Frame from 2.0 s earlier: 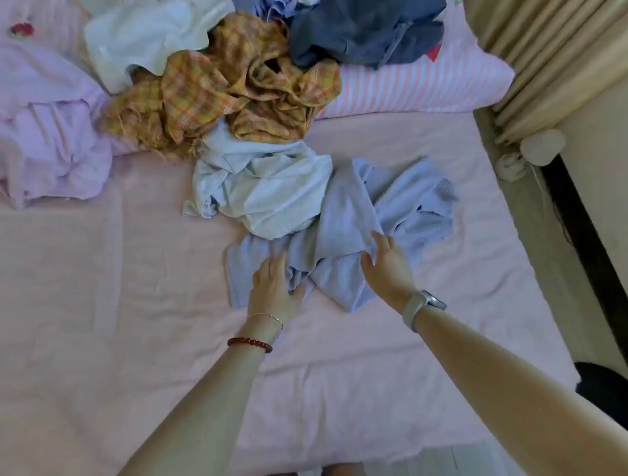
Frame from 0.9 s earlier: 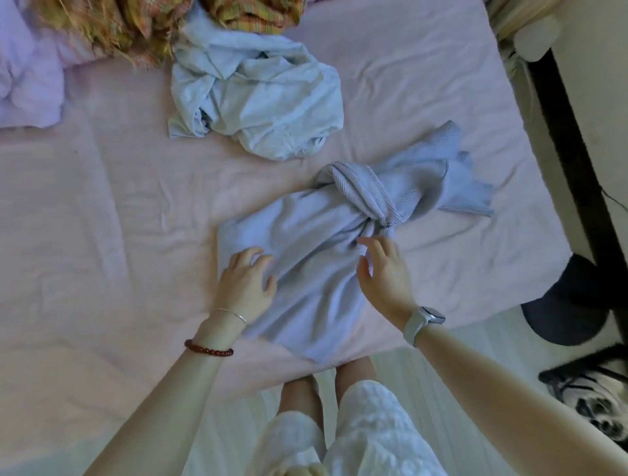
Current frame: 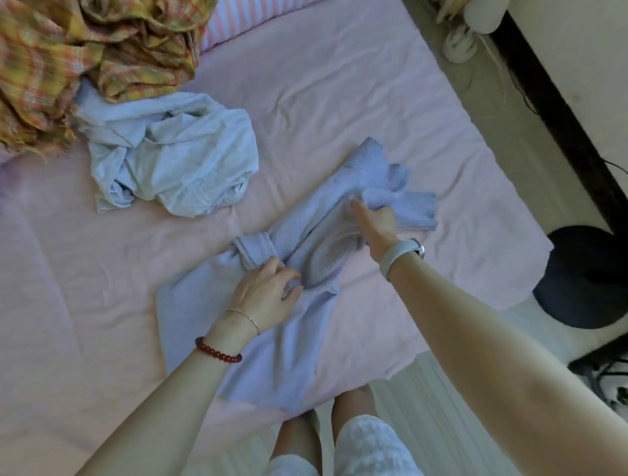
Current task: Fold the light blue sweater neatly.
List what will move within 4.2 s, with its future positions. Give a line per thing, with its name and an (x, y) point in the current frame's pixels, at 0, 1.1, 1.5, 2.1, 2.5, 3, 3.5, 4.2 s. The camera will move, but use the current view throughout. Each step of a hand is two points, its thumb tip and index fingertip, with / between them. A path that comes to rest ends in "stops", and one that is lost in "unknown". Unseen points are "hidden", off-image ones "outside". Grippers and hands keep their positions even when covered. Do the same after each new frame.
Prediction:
light blue sweater with black lettering: (299, 265) (193, 333) outside (114, 451) (120, 432) outside hidden hidden
left hand: (300, 285)/(296, 284) (83, 302)/(90, 333) outside outside outside outside unknown
right hand: (354, 197)/(356, 203) (250, 234)/(244, 202) (90, 379)/(80, 340) (87, 411)/(87, 391) (60, 383)/(74, 387) outside unknown

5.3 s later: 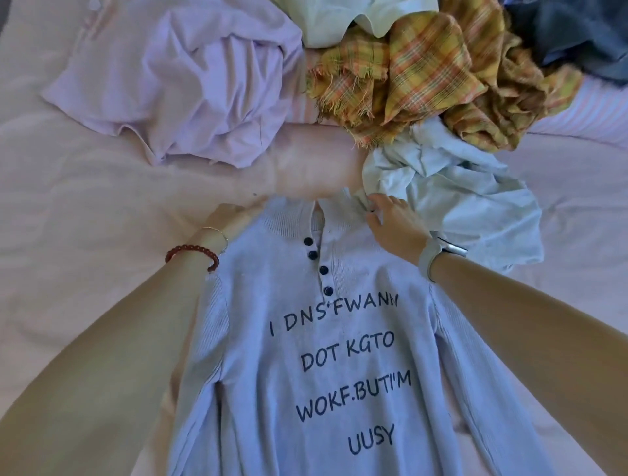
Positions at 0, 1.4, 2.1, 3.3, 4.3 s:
light blue sweater with black lettering: (339, 358) (331, 357) (331, 357) (432, 354) (391, 357)
left hand: (271, 199)/(258, 222) (273, 273)/(269, 252) (371, 376)/(376, 332) (562, 311)/(518, 305) (464, 383)/(456, 334)
right hand: (371, 209)/(370, 199) (332, 239)/(319, 220) (500, 388)/(508, 370) outside (554, 358)/(531, 335)

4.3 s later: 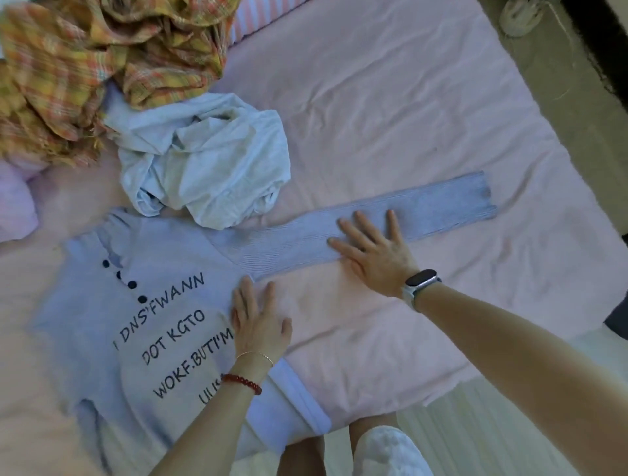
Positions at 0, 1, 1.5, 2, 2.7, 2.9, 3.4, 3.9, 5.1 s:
light blue sweater with black lettering: (177, 339) (119, 388) (162, 358) (153, 360) (157, 347) (153, 348) (156, 345) (155, 351) (160, 381)
left hand: (284, 317)/(267, 278) (225, 292)/(235, 281) (81, 391)/(96, 382) (112, 348)/(117, 346) (78, 371)/(89, 377) (105, 348)/(109, 340) (127, 330)/(131, 331) (179, 343)/(172, 315) outside/(149, 473)
right hand: (351, 260)/(341, 243) (316, 220)/(315, 236) (148, 393)/(143, 373) (195, 283)/(189, 261) (203, 253)/(217, 250) (205, 252)/(211, 257) (213, 222)/(218, 220) (258, 303)/(261, 291) (321, 427)/(309, 391)

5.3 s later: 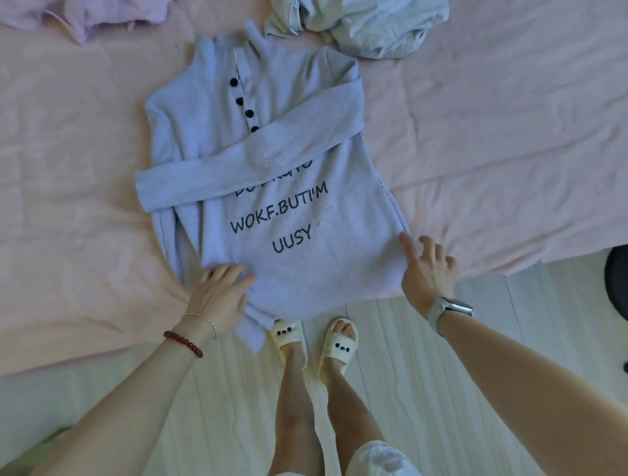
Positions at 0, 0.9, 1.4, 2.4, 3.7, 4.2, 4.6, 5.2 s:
light blue sweater with black lettering: (275, 182) (269, 180) (263, 178) (250, 176) (229, 176) (256, 166) (273, 176) (279, 181)
left hand: (241, 294)/(252, 279) (201, 294)/(203, 299) (189, 268)/(179, 281) (85, 283)/(75, 260) (82, 228)/(92, 204) (191, 141)/(194, 149) (202, 136)/(201, 141) (223, 170)/(214, 150)
right hand: (416, 269)/(405, 235) (311, 295)/(294, 266) (241, 280)/(229, 252) (166, 239)/(159, 211) (160, 217)/(152, 231) (245, 192)/(261, 191) (367, 161)/(372, 172) (348, 193)/(340, 183)

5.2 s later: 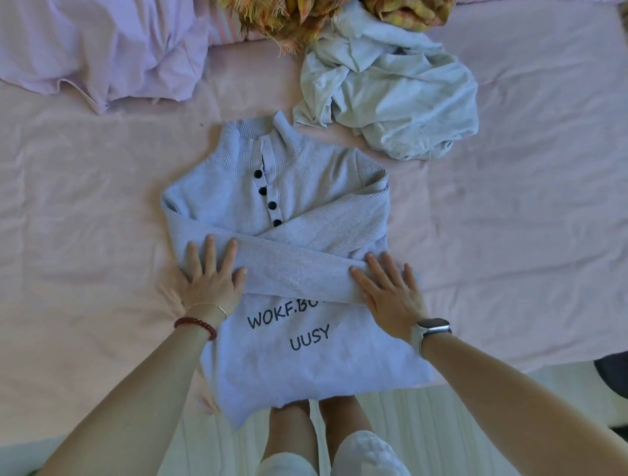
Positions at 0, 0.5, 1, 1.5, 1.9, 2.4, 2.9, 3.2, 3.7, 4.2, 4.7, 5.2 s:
light blue sweater with black lettering: (294, 270) (294, 270) (294, 262) (294, 256) (286, 249) (296, 309) (301, 315) (301, 315) (301, 315) (302, 314) (287, 291) (278, 234)
left hand: (241, 263)/(233, 238) (216, 241)/(210, 221) (272, 240)/(261, 244) (216, 185)/(195, 155) (204, 162)/(201, 163) (217, 344)/(231, 328) (240, 295)/(237, 266) (235, 315)/(235, 280) (237, 345)/(233, 337) (234, 284)/(228, 267) (203, 240)/(190, 230) (186, 273)/(189, 247)
right hand: (367, 298)/(359, 279) (355, 212)/(350, 192) (348, 184)/(366, 184) (323, 158)/(329, 128) (313, 139)/(318, 136) (397, 281)/(373, 284) (348, 288)/(336, 268) (398, 282)/(378, 261) (346, 279)/(335, 254) (360, 240)/(355, 213) (365, 198)/(368, 184) (390, 242)/(380, 223)

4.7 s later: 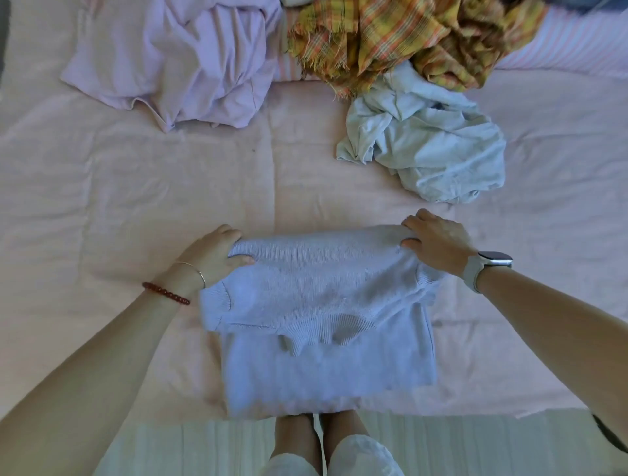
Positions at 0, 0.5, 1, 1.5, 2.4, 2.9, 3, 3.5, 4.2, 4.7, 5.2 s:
light blue sweater with black lettering: (326, 312) (322, 259) (319, 279) (315, 277) (317, 277) (273, 279) (270, 275) (262, 280) (262, 283) (259, 281) (262, 277)
left hand: (252, 256)/(240, 245) (233, 285)/(240, 262) (251, 321)/(248, 302) (216, 259)/(208, 258) (315, 293)/(305, 268) (213, 285)/(231, 281) (185, 295)/(209, 293) (243, 282)/(226, 285) (235, 306)/(232, 274) (223, 297)/(217, 279) (219, 282)/(207, 264)
right hand: (401, 234)/(403, 222) (419, 276)/(412, 258) (404, 310)/(401, 302) (401, 292)/(416, 277) (401, 271)/(406, 274) (279, 260)/(278, 241) (247, 261)/(242, 248) (274, 258)/(267, 235) (261, 259)/(260, 242) (250, 239)/(251, 230) (275, 273)/(273, 246)

